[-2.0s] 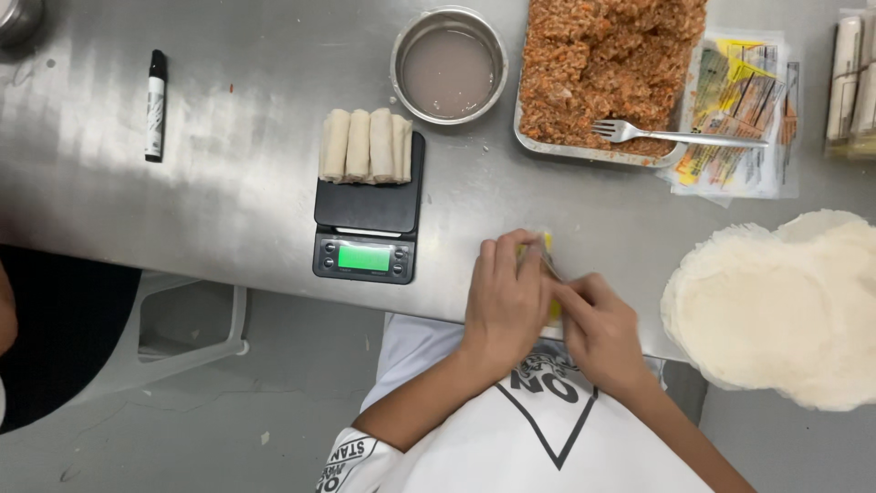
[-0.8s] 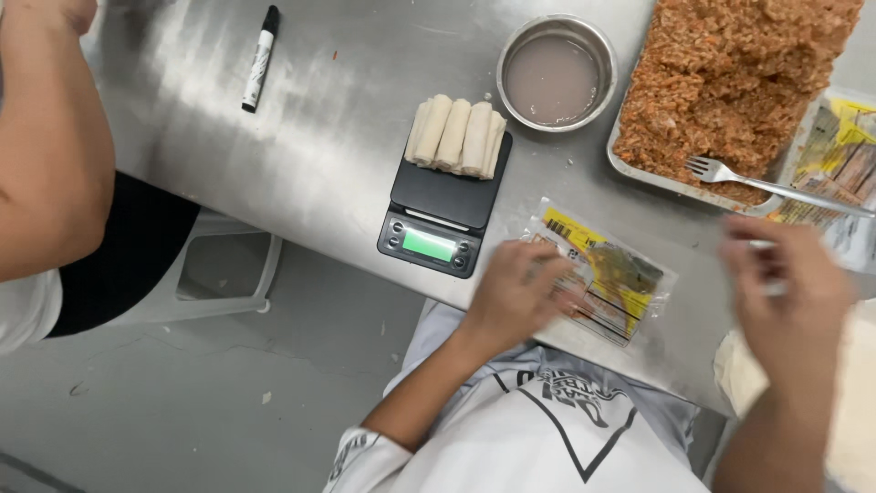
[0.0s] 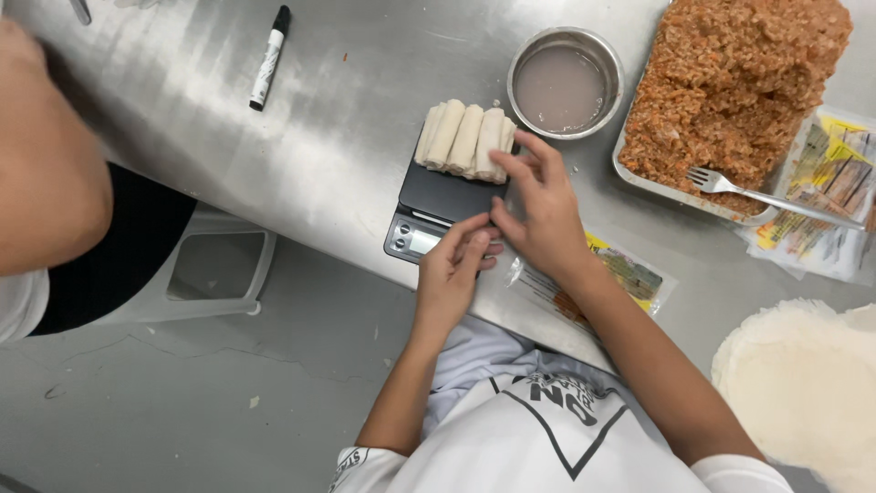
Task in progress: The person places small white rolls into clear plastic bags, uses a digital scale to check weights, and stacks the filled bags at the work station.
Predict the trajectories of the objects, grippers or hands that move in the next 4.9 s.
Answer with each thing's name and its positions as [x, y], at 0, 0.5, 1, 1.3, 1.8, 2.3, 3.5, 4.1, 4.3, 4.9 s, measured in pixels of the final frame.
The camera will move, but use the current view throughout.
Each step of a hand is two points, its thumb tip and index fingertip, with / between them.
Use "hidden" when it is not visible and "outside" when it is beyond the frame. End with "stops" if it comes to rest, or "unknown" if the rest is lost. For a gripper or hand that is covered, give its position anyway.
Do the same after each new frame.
clear plastic bag with yellow label: [602, 281] [602, 281] [602, 281] [602, 281] [602, 281] [602, 281] [626, 285] [618, 284] [607, 260] [659, 271]
bunch of white rolls: [495, 145] [517, 146] [527, 260] [509, 258] [439, 238] [513, 261] [668, 331] [652, 315] [652, 310] [652, 292]
left hand: [480, 235]/[487, 217] [475, 234]/[482, 220] [534, 263]/[537, 239] [511, 263]/[508, 246] [453, 237]/[446, 215] [524, 271]/[512, 233] [628, 307]/[623, 300] [655, 324]/[661, 265] [685, 350]/[689, 292] [666, 357]/[664, 349]
right hand: [503, 190]/[491, 152] [517, 190]/[517, 157] [528, 288]/[547, 263] [525, 277]/[537, 250] [462, 160]/[460, 141] [535, 275]/[544, 244] [671, 358]/[675, 300] [619, 353]/[624, 300] [621, 336]/[626, 296] [661, 319]/[653, 290]

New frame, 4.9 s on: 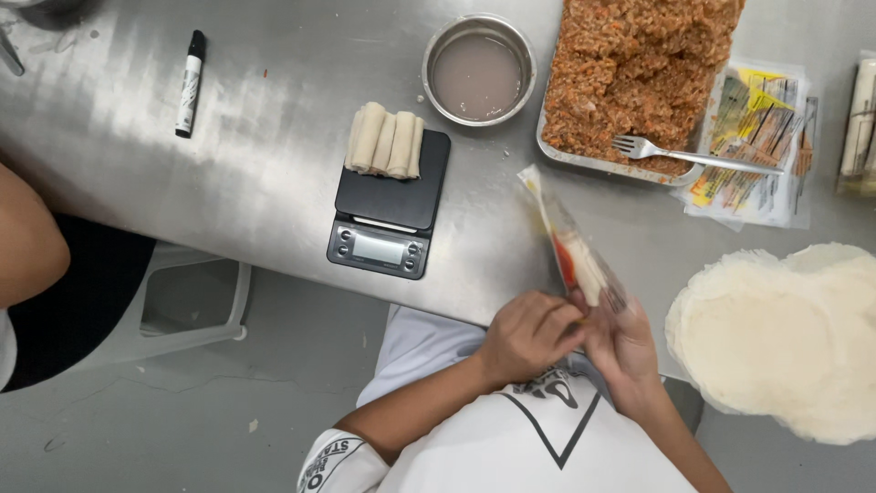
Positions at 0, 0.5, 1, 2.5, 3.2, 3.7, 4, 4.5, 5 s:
clear plastic bag with yellow label: [575, 246] [586, 259] [569, 274] [542, 263] [542, 263] [542, 263] [542, 263] [555, 274] [547, 282]
bunch of white rolls: [583, 267] [571, 228] [539, 256] [504, 266] [504, 266] [504, 266] [504, 266] [530, 277] [508, 279]
small bunch of white rolls: [407, 145] [407, 145] [407, 145] [407, 136] [518, 262] [545, 283] [572, 341] [629, 307] [556, 282]
left hand: [595, 330]/[594, 322] [592, 332]/[593, 324] [555, 362]/[557, 353] [415, 165]/[400, 125] [516, 270]/[512, 234] [549, 296]/[539, 239] [552, 357]/[553, 318] [522, 249]/[523, 229] [527, 252]/[528, 233]
right hand: [601, 292]/[593, 265] [611, 269]/[594, 239] [548, 273]/[560, 221] [637, 272]/[635, 248] [533, 287]/[543, 259] [539, 307]/[556, 260] [572, 380]/[564, 317] [618, 340]/[633, 301] [560, 294]/[554, 265]

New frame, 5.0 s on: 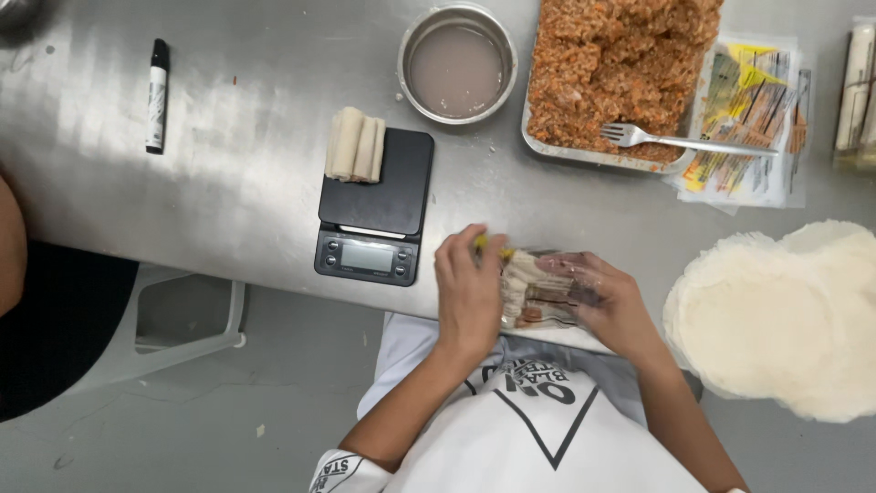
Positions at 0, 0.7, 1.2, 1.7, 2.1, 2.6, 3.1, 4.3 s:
clear plastic bag with yellow label: [537, 285] [499, 281] [507, 282] stops
bunch of white rolls: [497, 283] [473, 284] [479, 280] hidden hidden hidden hidden hidden
bunch of white rolls: [355, 145] [355, 145] [356, 138] [527, 260] [556, 264] [566, 272] [574, 268] [573, 278]
left hand: [515, 253]/[515, 234] [575, 254]/[567, 259] [383, 156]/[333, 129] [538, 270]/[528, 249] [570, 283]/[550, 247] [561, 274]/[555, 257] [559, 280]/[564, 258] [563, 285]/[568, 246]
right hand: [552, 293]/[544, 265] [577, 278]/[580, 222] [619, 282]/[634, 233] [540, 285]/[564, 251] [591, 283]/[603, 256] [595, 287]/[618, 264] [580, 287]/[623, 261] [561, 300]/[613, 275]

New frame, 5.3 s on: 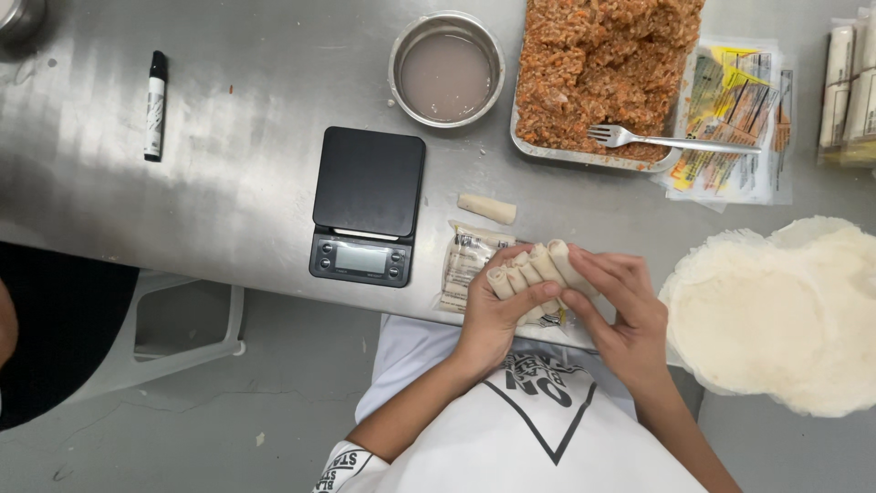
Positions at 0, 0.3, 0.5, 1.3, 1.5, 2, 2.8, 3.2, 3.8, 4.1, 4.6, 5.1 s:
clear plastic bag with yellow label: [493, 274] [493, 274] [493, 274] [493, 274] [493, 274] [493, 274] [514, 274] [521, 277] [506, 275] [505, 274] [518, 275] [504, 276]
bunch of white rolls: [537, 274] [535, 275] [530, 273] [448, 259] [458, 261] [548, 274] [650, 298] [596, 309] [587, 298] [587, 303] [553, 278] [558, 289]
single white roll: [487, 208] [487, 208] [487, 208] [495, 196] [498, 234] hidden hidden hidden hidden hidden hidden hidden
left hand: [555, 288]/[537, 250] [557, 292]/[536, 250] [551, 288]/[532, 248] [469, 255]/[439, 232] [490, 262]/[457, 235] [569, 278]/[564, 254] [580, 310]/[581, 282] [596, 299]/[589, 290] [582, 280]/[567, 261] [586, 274]/[576, 273] [499, 246]/[502, 228] [571, 250]/[563, 246]
right hand: [567, 291]/[574, 256] [569, 287]/[574, 254] [568, 280]/[572, 247] [491, 219]/[485, 189] [501, 257]/[501, 223] [543, 332]/[602, 246] [627, 334]/[707, 288] [567, 349]/[616, 287] [580, 342]/[594, 268] [574, 339]/[585, 262] [565, 326]/[575, 249] [589, 294]/[597, 251]

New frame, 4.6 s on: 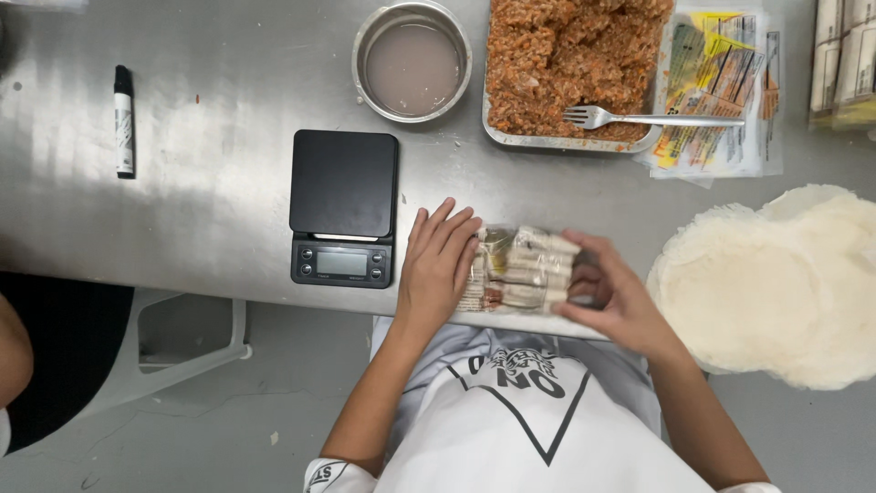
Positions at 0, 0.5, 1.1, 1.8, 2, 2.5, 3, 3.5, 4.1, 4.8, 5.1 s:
clear plastic bag with yellow label: [500, 270] [487, 271] [489, 260] [482, 265] [478, 261] [470, 263] [479, 275] [519, 305] [507, 328] outside outside
bunch of white rolls: [538, 268] [543, 280] [525, 256] hidden hidden hidden [506, 274] hidden hidden hidden hidden
left hand: [479, 241]/[481, 223] [554, 240]/[546, 236] [556, 314]/[558, 315] [543, 256]/[543, 243] [552, 223]/[538, 219] [524, 215]/[522, 205] [505, 263]/[496, 226] [501, 323]/[491, 285] [502, 372]/[520, 298] [564, 250]/[566, 249] [594, 216]/[595, 214]
right hand: [553, 317]/[558, 238] [575, 282]/[581, 238] [571, 333]/[580, 278] [581, 284]/[581, 236] [571, 265]/[572, 214] [567, 274]/[576, 215] [535, 316]/[554, 246] [534, 365]/[530, 337] [535, 370]/[523, 351] outside outside

